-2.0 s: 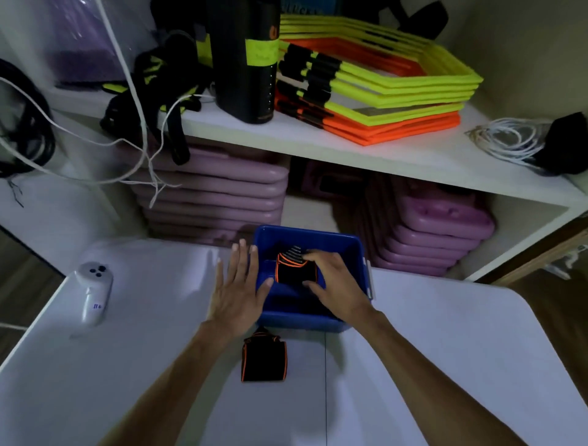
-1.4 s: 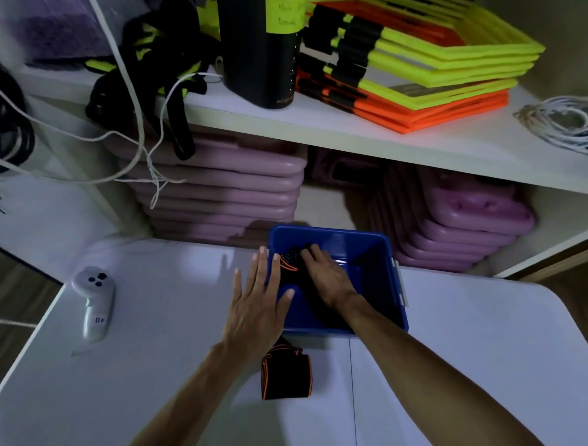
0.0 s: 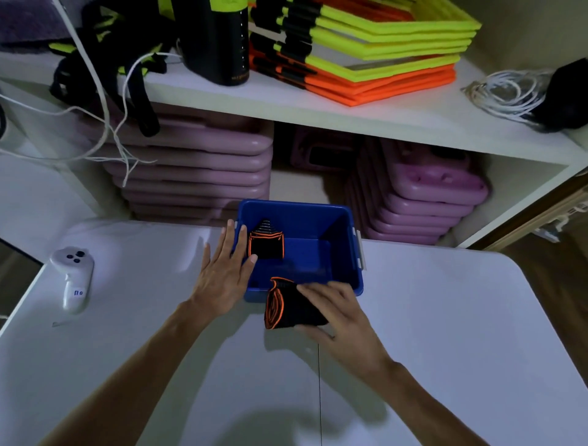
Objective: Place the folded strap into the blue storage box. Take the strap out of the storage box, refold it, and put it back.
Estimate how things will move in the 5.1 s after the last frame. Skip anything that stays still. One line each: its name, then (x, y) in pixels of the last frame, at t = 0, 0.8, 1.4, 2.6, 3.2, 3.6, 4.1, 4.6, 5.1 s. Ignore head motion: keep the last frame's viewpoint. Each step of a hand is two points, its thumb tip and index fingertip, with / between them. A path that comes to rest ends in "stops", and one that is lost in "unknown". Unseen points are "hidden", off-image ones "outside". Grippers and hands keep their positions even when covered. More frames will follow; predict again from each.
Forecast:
black strap with orange edges: (292, 304) (311, 241) (302, 268) (301, 244) (309, 260) (309, 260) (309, 260) (304, 254) (303, 242)
left hand: (252, 256)/(241, 225) (251, 255)/(242, 227) (252, 255)/(244, 226) (253, 255)/(246, 227) (285, 238)/(267, 204) (325, 221)/(310, 191) (286, 281)/(295, 261) (284, 279)/(289, 277) (281, 218)/(280, 200)
right hand: (299, 323)/(300, 285) (316, 247)/(320, 218) (310, 279)/(303, 251) (303, 255)/(305, 230) (366, 232)/(367, 214) (415, 231)/(413, 209) (338, 278)/(325, 261) (315, 275)/(313, 276) (325, 217)/(323, 202)

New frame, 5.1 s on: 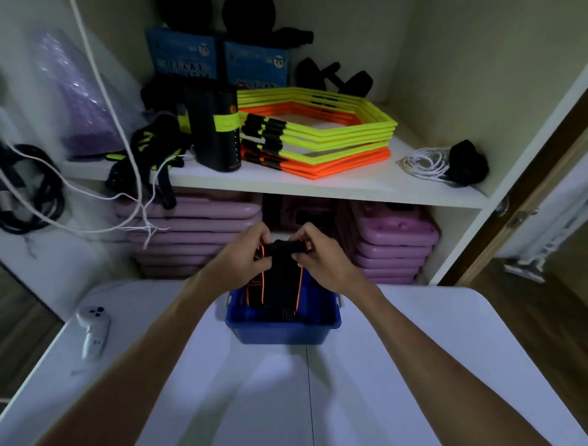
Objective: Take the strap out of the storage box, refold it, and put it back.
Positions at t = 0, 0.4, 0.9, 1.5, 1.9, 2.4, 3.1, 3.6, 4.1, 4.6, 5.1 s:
black strap with orange edges: (282, 274) (251, 347) outside outside outside outside outside (252, 437) outside outside outside
left hand: (265, 257)/(263, 244) (227, 408)/(228, 384) outside (229, 433)/(217, 405) (238, 436)/(236, 431) outside outside outside outside outside outside
right hand: (297, 254)/(294, 243) (281, 385)/(270, 364) outside outside outside outside outside outside outside outside outside

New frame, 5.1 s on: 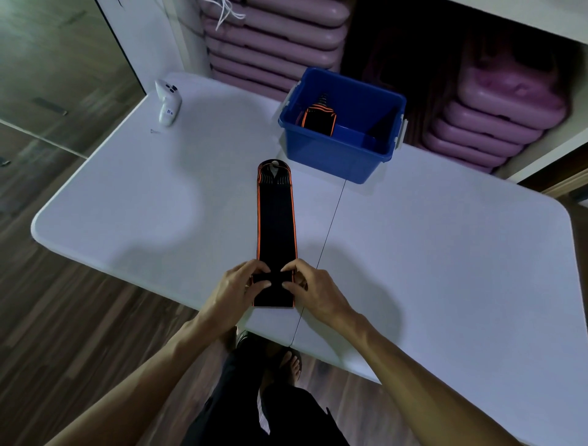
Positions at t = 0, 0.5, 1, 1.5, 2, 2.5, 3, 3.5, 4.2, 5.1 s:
black strap with orange edges: (276, 234) (276, 234) (276, 232) (277, 232) (271, 230) (272, 227) (271, 225) (272, 225) (271, 226) (267, 214)
left hand: (269, 281)/(268, 270) (267, 291)/(265, 272) (264, 300)/(264, 293) (260, 299)/(259, 289) (267, 289)/(268, 282) (265, 262)/(261, 259) (260, 264)/(257, 262) (262, 198)/(251, 181) (271, 195)/(256, 172) (264, 266)/(262, 251)
right hand: (283, 281)/(283, 271) (286, 280)/(289, 278) (287, 283)/(291, 281) (279, 307)/(278, 286) (281, 292)/(280, 283) (280, 266)/(281, 259) (276, 269)/(275, 263) (278, 284)/(283, 260) (282, 291)/(281, 261) (280, 260)/(277, 248)

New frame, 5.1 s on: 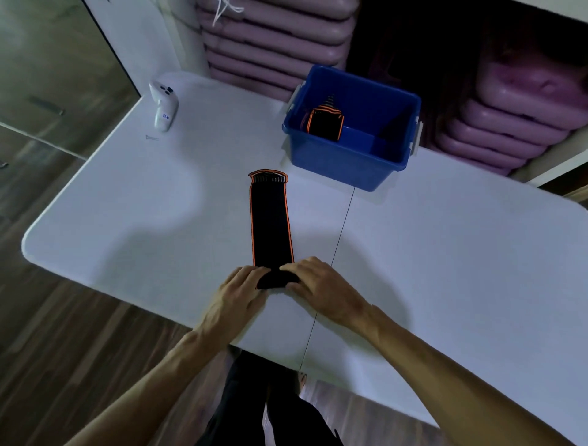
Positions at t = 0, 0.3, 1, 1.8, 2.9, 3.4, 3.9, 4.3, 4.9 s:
black strap with orange edges: (271, 230) (268, 223) (263, 215) (264, 208) (286, 219) (376, 136) (362, 116) (355, 122) (364, 101)
left hand: (269, 287)/(266, 270) (262, 257)/(255, 244) (256, 244)/(250, 240) (254, 245)/(249, 221) (274, 216)/(277, 206) (351, 135)/(362, 115) (319, 103)/(314, 67) (321, 95)/(319, 73) (367, 39)/(363, 15)
right hand: (286, 281)/(283, 265) (279, 247)/(281, 245) (280, 233)/(280, 231) (275, 239)/(276, 213) (290, 227)/(293, 206) (377, 159)/(385, 128) (381, 136)/(375, 103) (364, 139)/(367, 116) (394, 67)/(415, 61)

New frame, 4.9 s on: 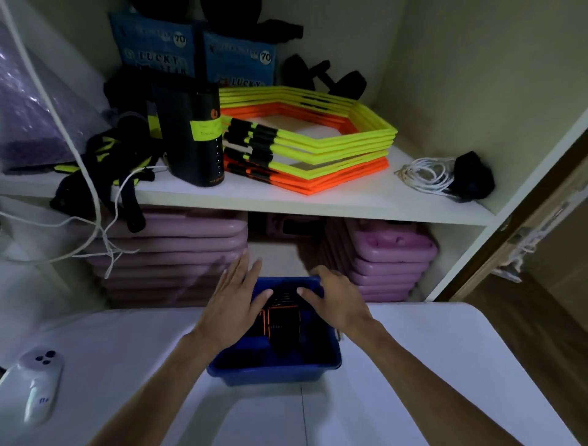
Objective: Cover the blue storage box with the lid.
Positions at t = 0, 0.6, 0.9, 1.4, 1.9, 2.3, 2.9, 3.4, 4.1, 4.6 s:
blue box lid with handle: hidden outside outside outside outside (330, 249) (273, 329) (274, 324) stops
left hand: (270, 289)/(257, 256) outside unknown
right hand: (298, 288)/(310, 272) outside unknown

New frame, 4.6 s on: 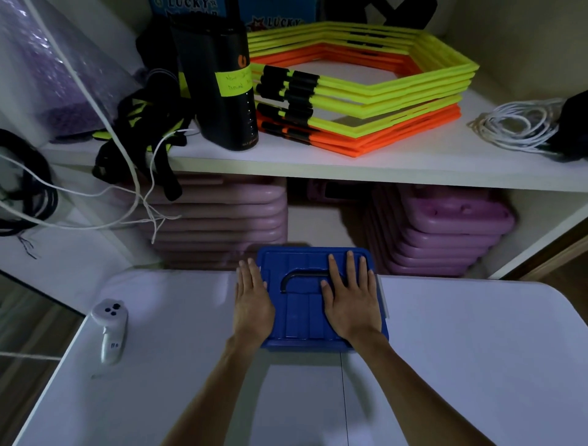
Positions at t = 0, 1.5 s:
left hand: (261, 283)/(247, 262) (295, 290)/(271, 258)

